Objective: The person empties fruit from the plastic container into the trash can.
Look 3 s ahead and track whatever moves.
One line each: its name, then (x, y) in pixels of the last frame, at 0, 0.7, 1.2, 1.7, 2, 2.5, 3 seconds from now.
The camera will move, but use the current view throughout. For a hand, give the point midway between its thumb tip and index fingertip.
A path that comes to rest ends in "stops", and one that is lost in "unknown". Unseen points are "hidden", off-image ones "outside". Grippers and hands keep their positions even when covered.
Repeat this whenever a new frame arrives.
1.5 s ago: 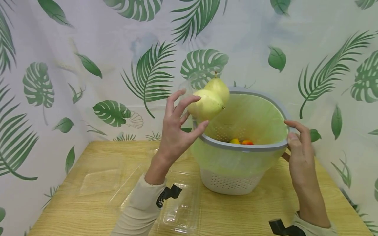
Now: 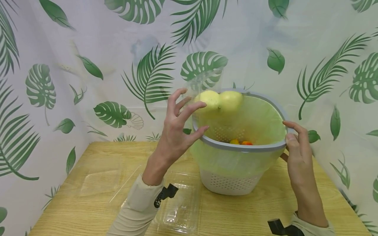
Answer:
clear plastic container: (202, 94) (187, 91) (122, 116) (119, 124) (121, 135) (121, 156) (122, 163)
pale yellow pear: (207, 104) (230, 141) stops
pale yellow pear: (230, 102) (239, 136) stops
left hand: (211, 117) (201, 112) (139, 119) (120, 124) (116, 131) (116, 139) (119, 145)

